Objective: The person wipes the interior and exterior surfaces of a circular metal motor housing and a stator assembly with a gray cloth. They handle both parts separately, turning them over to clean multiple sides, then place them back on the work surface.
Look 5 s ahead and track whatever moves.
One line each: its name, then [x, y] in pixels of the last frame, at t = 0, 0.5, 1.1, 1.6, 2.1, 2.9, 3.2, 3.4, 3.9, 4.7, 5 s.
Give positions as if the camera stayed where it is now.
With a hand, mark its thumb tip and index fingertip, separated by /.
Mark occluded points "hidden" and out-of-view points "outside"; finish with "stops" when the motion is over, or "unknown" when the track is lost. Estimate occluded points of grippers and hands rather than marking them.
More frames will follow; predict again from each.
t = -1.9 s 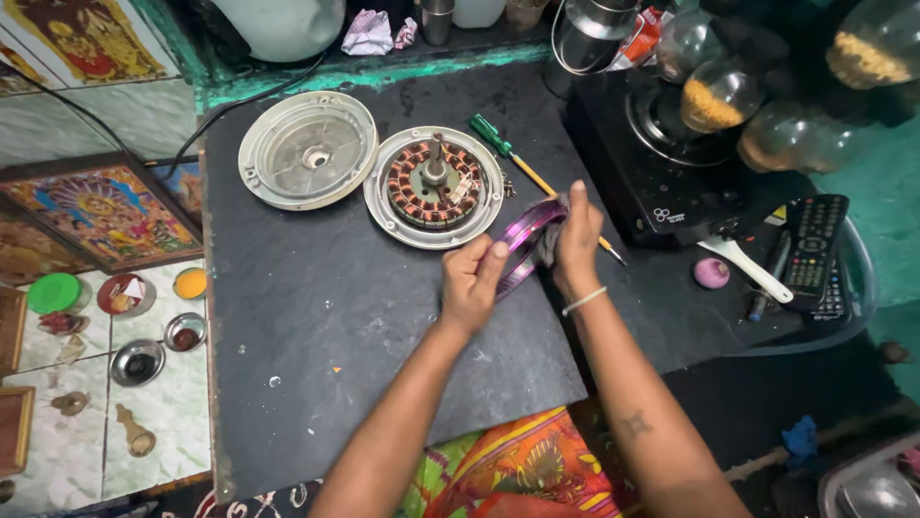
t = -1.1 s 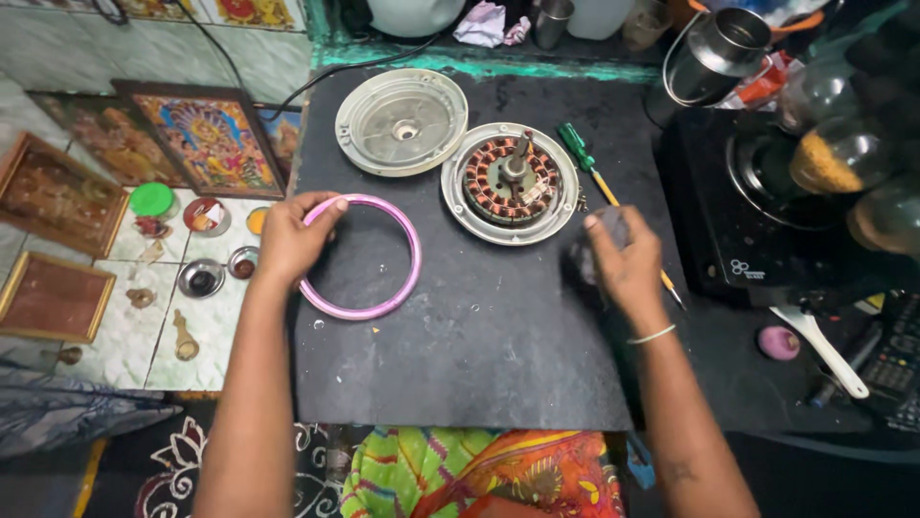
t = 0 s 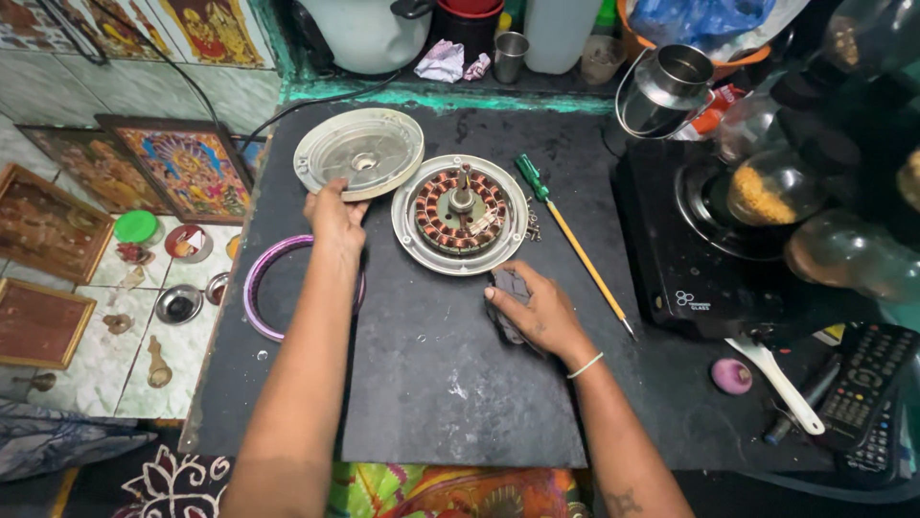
round metal motor housing cover: [359, 152] [326, 190] [511, 294] [526, 284] [528, 284] [523, 285] [519, 282] [523, 290] [528, 281] [525, 289] [524, 279]
gray cloth: [507, 302] [486, 292] [567, 244] [516, 247] [508, 326] [536, 243] [540, 244] [560, 252] [463, 282] [487, 305] [467, 311]
left hand: [342, 177]/[331, 164] [233, 204]/[271, 170] [469, 254]/[492, 241] [477, 247]/[497, 238] [477, 246]/[499, 238] [480, 247]/[502, 239] [473, 246]/[495, 235] [474, 248]/[497, 242] [445, 236]/[484, 254] [441, 231]/[496, 242] [433, 231]/[491, 239]
right hand: [486, 292]/[496, 275] [468, 289]/[487, 270] [567, 233]/[590, 225] [513, 264]/[506, 239] [519, 340]/[504, 324] [531, 258]/[542, 219] [536, 258]/[548, 226] [555, 256]/[567, 237] [462, 299]/[460, 267] [487, 296]/[483, 284] [464, 318]/[456, 287]

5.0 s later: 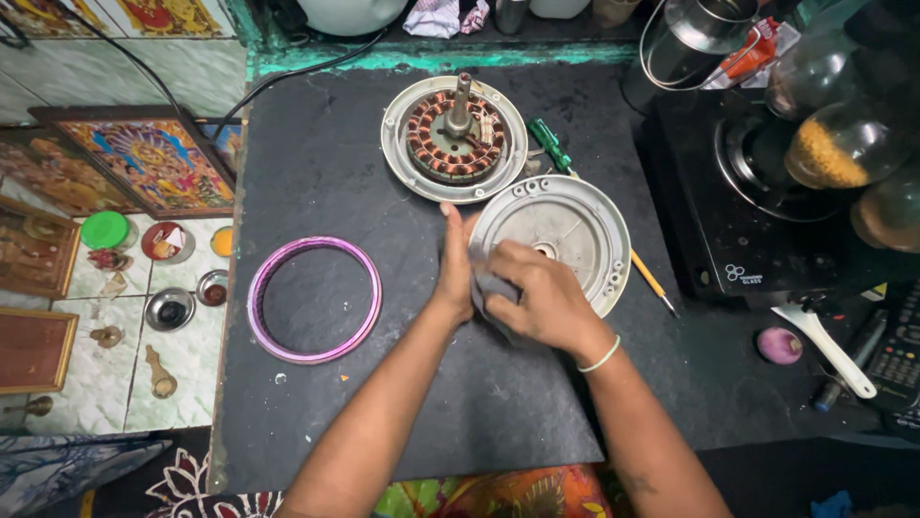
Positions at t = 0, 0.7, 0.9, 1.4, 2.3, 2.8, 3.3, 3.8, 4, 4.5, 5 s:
round metal motor housing cover: [551, 252] [560, 258] [559, 255] [533, 243] [539, 240] [533, 238] [538, 237] [532, 247] stops
gray cloth: [497, 295] [490, 292] [502, 293] [630, 276] [583, 367] [558, 278] [499, 272] [522, 217] [549, 233] [572, 226] [591, 163]
left hand: [447, 209]/[509, 210] [489, 221]/[504, 208] [484, 216]/[496, 200] [481, 214]/[481, 201] [492, 220]/[480, 198] [486, 217]/[478, 199] [473, 211]/[480, 205] [476, 216]/[483, 205] stops
right hand: [495, 303]/[482, 270] [487, 302]/[484, 267] [488, 338]/[490, 310] [635, 294]/[632, 250] [583, 355]/[568, 321] [573, 289]/[574, 234] [514, 304]/[494, 274] [522, 254]/[507, 213] [535, 263]/[546, 219] [566, 230]/[589, 219] [544, 204]/[557, 165]

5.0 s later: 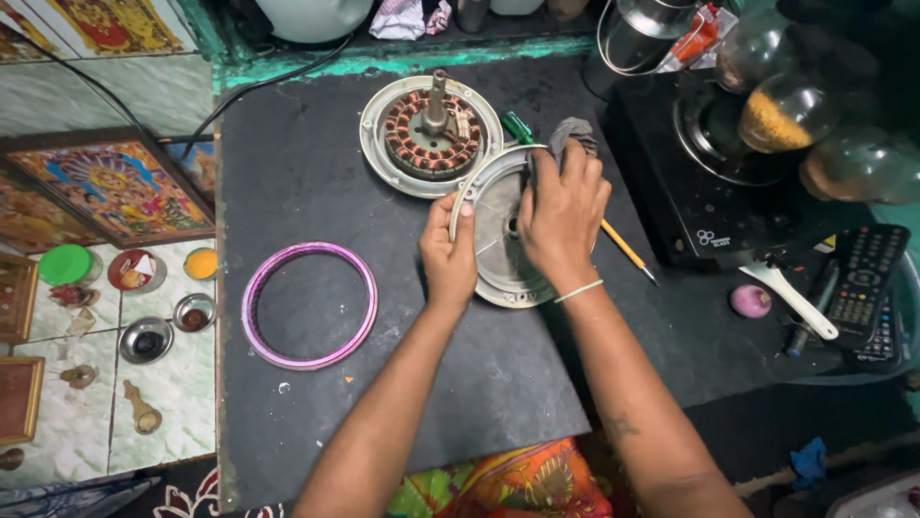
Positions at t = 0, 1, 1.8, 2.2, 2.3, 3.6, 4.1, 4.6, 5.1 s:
round metal motor housing cover: [516, 226] [515, 228] [516, 224] [527, 261] [530, 264] [529, 249] stops
gray cloth: [568, 144] [529, 156] [523, 156] [477, 206] [491, 194] [508, 174] [500, 176] [539, 187] [502, 165]
left hand: [467, 209]/[468, 197] [464, 213]/[464, 195] [468, 215]/[463, 196] [455, 205]/[483, 197] [464, 207]/[486, 196] [458, 203]/[479, 187] [454, 202]/[476, 187] [439, 199]/[478, 187] [448, 204]/[476, 189]
right hand: [528, 188]/[536, 149] [510, 168]/[525, 155] [508, 160]/[522, 153] [467, 251]/[470, 229] [475, 239]/[480, 221] [498, 219]/[498, 187] [489, 209]/[494, 186] [531, 202]/[533, 183] [496, 211]/[496, 186]

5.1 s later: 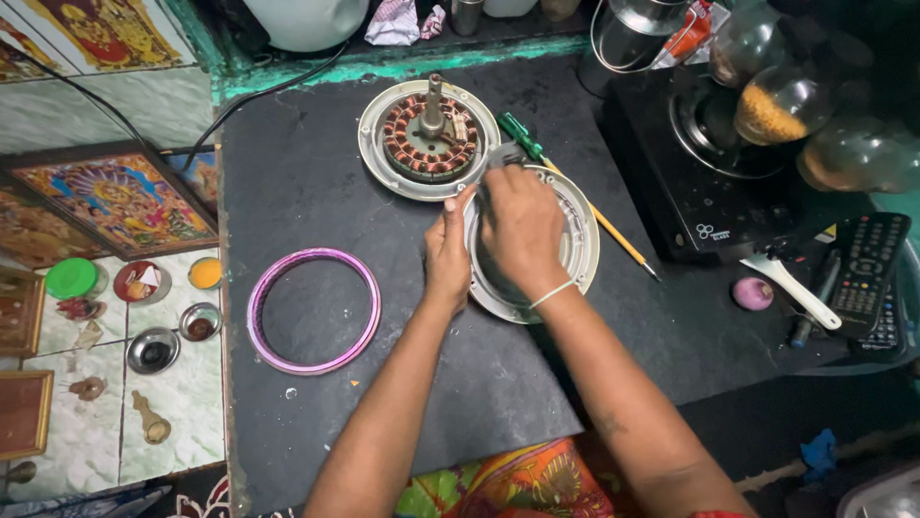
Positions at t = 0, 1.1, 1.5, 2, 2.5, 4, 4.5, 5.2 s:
round metal motor housing cover: [530, 243] [531, 241] [526, 238] [523, 237] [522, 236] [529, 199] [525, 223] [543, 227]
gray cloth: [502, 163] [491, 247] [499, 210] [510, 248] [513, 250] [496, 243] [533, 167] [580, 149]
left hand: [448, 202]/[476, 187] [441, 199]/[478, 186] [439, 195]/[475, 184] [466, 202]/[469, 178] [467, 206]/[467, 179] [478, 184]/[474, 152] [488, 193]/[487, 161] [499, 199]/[497, 162]
right hand: [496, 208]/[496, 183] [487, 260]/[479, 242] [486, 257]/[486, 210] [521, 272]/[500, 238] [524, 283]/[518, 254] [520, 280]/[510, 251] [545, 209]/[534, 184] [579, 198]/[581, 150]

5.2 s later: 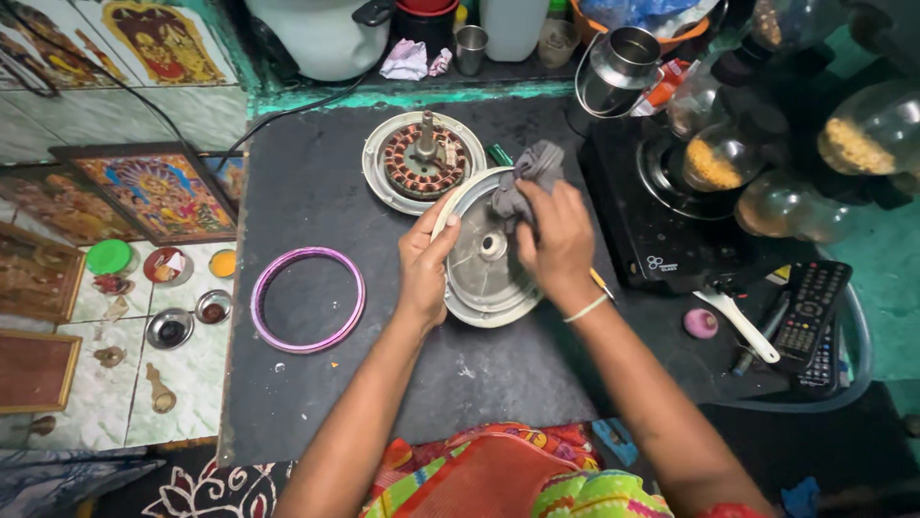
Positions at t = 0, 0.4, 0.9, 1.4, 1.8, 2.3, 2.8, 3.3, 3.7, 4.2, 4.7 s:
round metal motor housing cover: [494, 246] [485, 232] [491, 245] [492, 243] [510, 257] [522, 254] [530, 264] [525, 274] [544, 269] [534, 275] [495, 312]
gray cloth: [526, 183] [520, 242] [532, 232] [593, 214] [524, 204] [551, 274] [599, 197] [529, 216] [558, 211] [556, 214] [497, 277]
left hand: [456, 219]/[460, 189] [456, 221]/[450, 186] [476, 232]/[470, 195] [472, 234]/[465, 200] [515, 261]/[514, 240] [501, 272]/[512, 234] [501, 287]/[525, 245] [508, 286]/[519, 250] [520, 297]/[540, 253] [497, 308]/[518, 265] [495, 318]/[497, 294]
right hand: [527, 224]/[525, 183] [521, 249]/[532, 221] [526, 240]/[544, 207] [611, 216]/[621, 192] [530, 234]/[536, 211] [564, 222]/[543, 233] [641, 172]/[617, 172] [541, 216]/[544, 213] [562, 210]/[560, 200] [573, 206]/[555, 207] [504, 277]/[520, 271]

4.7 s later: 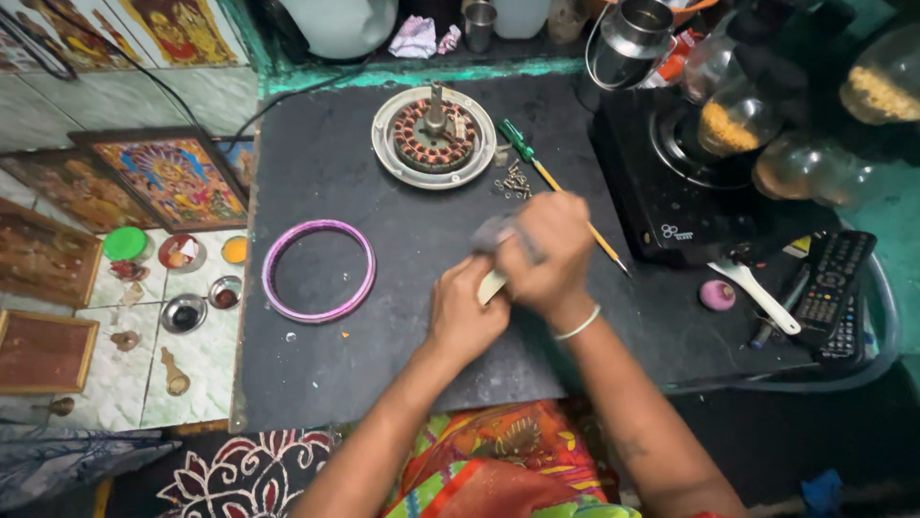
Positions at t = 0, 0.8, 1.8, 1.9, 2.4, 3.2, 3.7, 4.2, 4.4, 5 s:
round metal motor housing cover: [500, 276] [513, 266] [539, 269] [506, 301] [524, 286] [527, 278] [526, 284] [512, 249] [509, 241] [514, 250]
gray cloth: [502, 236] [533, 206] [465, 268] [479, 257] [531, 219] [562, 211] [565, 212] [615, 248] [534, 298] [555, 188]
left hand: [500, 283]/[502, 259] [494, 289]/[498, 249] [504, 299]/[494, 291] [496, 298]/[491, 281] [499, 300]/[510, 258] [499, 298]/[508, 258] [490, 303]/[501, 258] [467, 224]/[444, 202] [431, 207]/[489, 202] [462, 211]/[488, 204]
right hand: [508, 236]/[524, 231] [559, 195]/[561, 208] [487, 270]/[503, 262] [486, 254]/[506, 254] [544, 202]/[554, 222] [584, 200]/[572, 222] [592, 196]/[569, 217] [574, 253]/[605, 238] [528, 296]/[540, 290] [530, 204]/[556, 176]

